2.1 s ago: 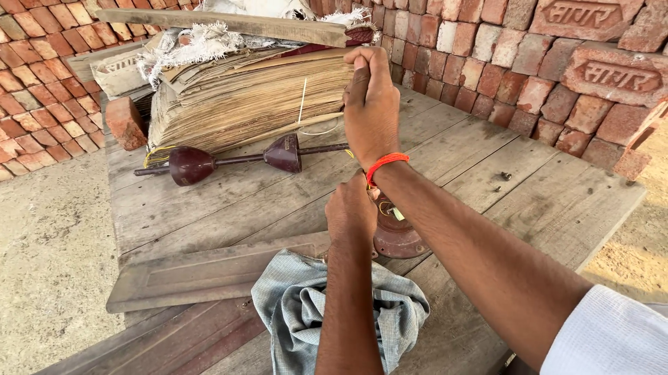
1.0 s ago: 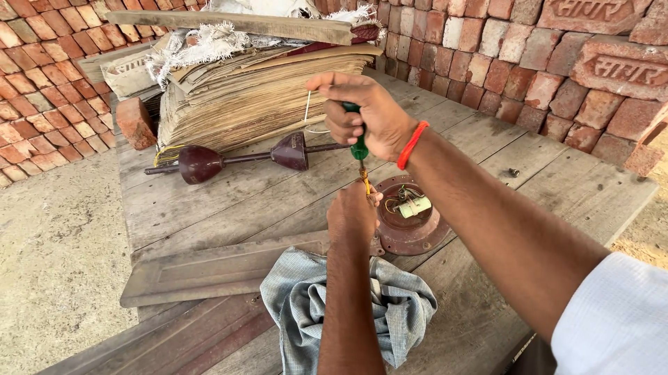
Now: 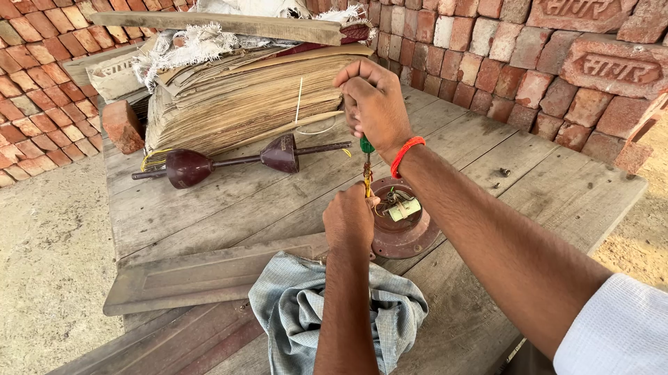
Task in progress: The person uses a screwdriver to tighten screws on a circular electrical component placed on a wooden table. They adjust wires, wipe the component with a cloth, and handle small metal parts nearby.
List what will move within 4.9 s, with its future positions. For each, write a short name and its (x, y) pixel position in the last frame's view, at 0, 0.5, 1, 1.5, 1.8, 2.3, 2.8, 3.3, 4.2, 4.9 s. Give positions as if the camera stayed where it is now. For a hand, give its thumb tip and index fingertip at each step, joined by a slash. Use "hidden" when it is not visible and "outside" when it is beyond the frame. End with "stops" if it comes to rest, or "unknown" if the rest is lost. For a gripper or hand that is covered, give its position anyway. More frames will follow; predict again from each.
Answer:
green-handled screwdriver with yellow shaft: (367, 170) (364, 175) (368, 185) (377, 176) (421, 148) (456, 193) (429, 199) stops
dusty brown fan blade: (212, 277) (212, 277) (212, 277) (212, 277) (212, 277) (212, 277) (219, 279) (224, 277) stops
left hand: (380, 198)/(364, 204) (374, 207)/(364, 209) (378, 205)/(368, 205) (360, 186)/(358, 181) (364, 198)/(358, 181) (359, 237)/(360, 230) (360, 242)/(359, 238) (359, 244)/(359, 241) (354, 249)/(355, 242) (357, 250)/(357, 242)
right hand: (350, 87)/(336, 88) (346, 95)/(332, 100) (353, 122)/(341, 127) (418, 176)/(414, 176) (464, 181)/(458, 169) (474, 220)/(471, 213) (432, 237)/(425, 229) (375, 249)/(366, 231) (390, 262)/(379, 247) (391, 264)/(379, 250)

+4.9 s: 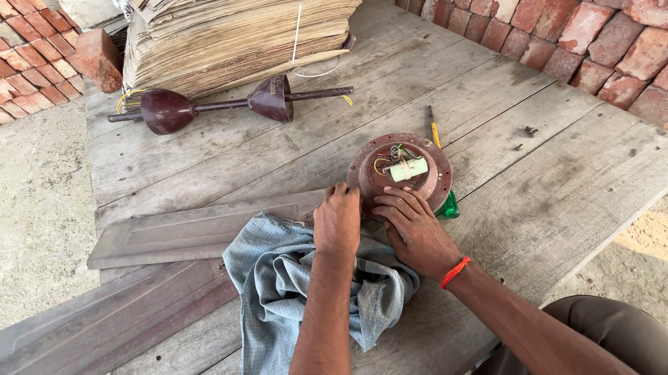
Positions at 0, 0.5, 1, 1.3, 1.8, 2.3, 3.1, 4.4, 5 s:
light blue cloth: (300, 283) (300, 283) (300, 283) (300, 283) (300, 283) (300, 283) (334, 284) (325, 174) (274, 111)
dusty brown fan blade: (207, 231) (210, 235) (207, 233) (206, 234) (205, 236) (204, 246) (225, 227) stops
left hand: (352, 208)/(352, 199) (352, 209)/(352, 204) (350, 207)/(350, 199) (348, 212)/(350, 204) (352, 206)/(350, 204) (349, 211)/(348, 202) (324, 272)/(338, 239) (293, 112)/(309, 86) (245, 125)/(227, 115)
right hand: (388, 226)/(375, 209) (391, 230)/(378, 213) (387, 230)/(373, 209) (388, 231)/(375, 210) (388, 231)/(375, 212) (374, 245)/(363, 224) (388, 221)/(381, 209) (356, 173)/(352, 138) (260, 119)/(304, 92)

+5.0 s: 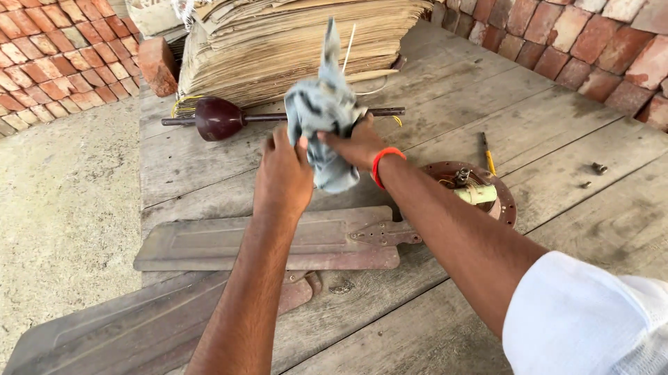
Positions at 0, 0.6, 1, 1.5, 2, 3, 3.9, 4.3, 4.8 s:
light blue cloth: (327, 125) (333, 144) stops
dusty brown fan blade: (287, 239) (272, 237) (272, 240) (274, 242) (285, 250) (279, 248) stops
left hand: (306, 139)/(288, 128) (364, 211)/(363, 195) (399, 229)/(406, 207) (402, 221)/(408, 217) (407, 231)/(413, 223) (405, 235)/(405, 224) (408, 236)/(404, 222) (410, 237)/(409, 223) (402, 242)/(404, 221)
right hand: (316, 133)/(359, 108) (416, 211)/(408, 189) (442, 239)/(425, 212) (440, 243)/(429, 221) (442, 256)/(438, 229) (445, 259)/(437, 227) (444, 262)/(432, 232) stops

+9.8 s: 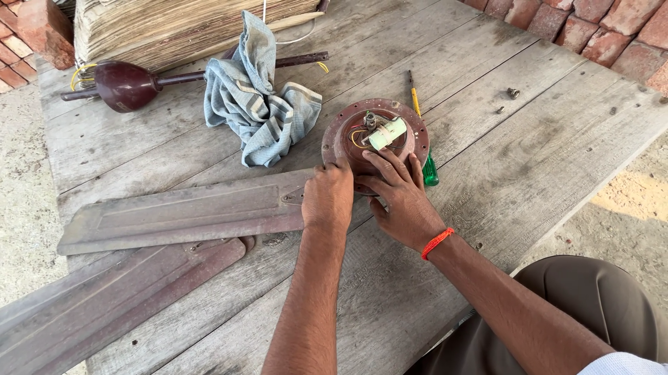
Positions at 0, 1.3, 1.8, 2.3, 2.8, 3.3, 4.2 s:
left hand: (339, 191)/(335, 173) (334, 193)/(333, 178) (327, 172)/(323, 175) (376, 218)/(388, 218) (373, 224)/(389, 221) (374, 222)/(395, 226) (378, 223)/(378, 221)
right hand: (375, 203)/(358, 187) (376, 205)/(359, 185) (368, 195)/(361, 179) (390, 225)/(380, 212) (387, 234)/(379, 218) stops

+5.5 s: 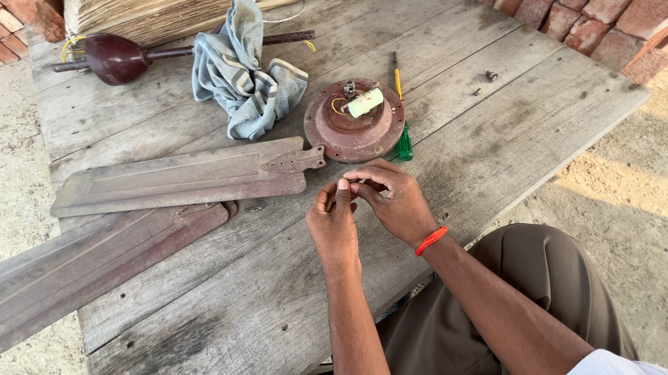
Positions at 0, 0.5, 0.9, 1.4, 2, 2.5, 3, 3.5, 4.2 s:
small metal bolt: (353, 181) (404, 132) (438, 100) hidden hidden hidden hidden hidden hidden
left hand: (343, 181)/(352, 184) (398, 129)/(406, 136) (445, 101)/(438, 82) (460, 109)/(456, 92) (461, 111)/(457, 98) (461, 101)/(464, 97) (473, 102)/(472, 97) (471, 107)/(470, 98) (475, 99)/(475, 81)
right hand: (353, 189)/(346, 177) (408, 139)/(401, 124) (450, 105)/(443, 99) (505, 86)/(504, 77) (516, 71)/(512, 66) (508, 87)/(507, 83) (505, 76)/(515, 62) (496, 92)/(489, 80) (506, 74)/(505, 59)

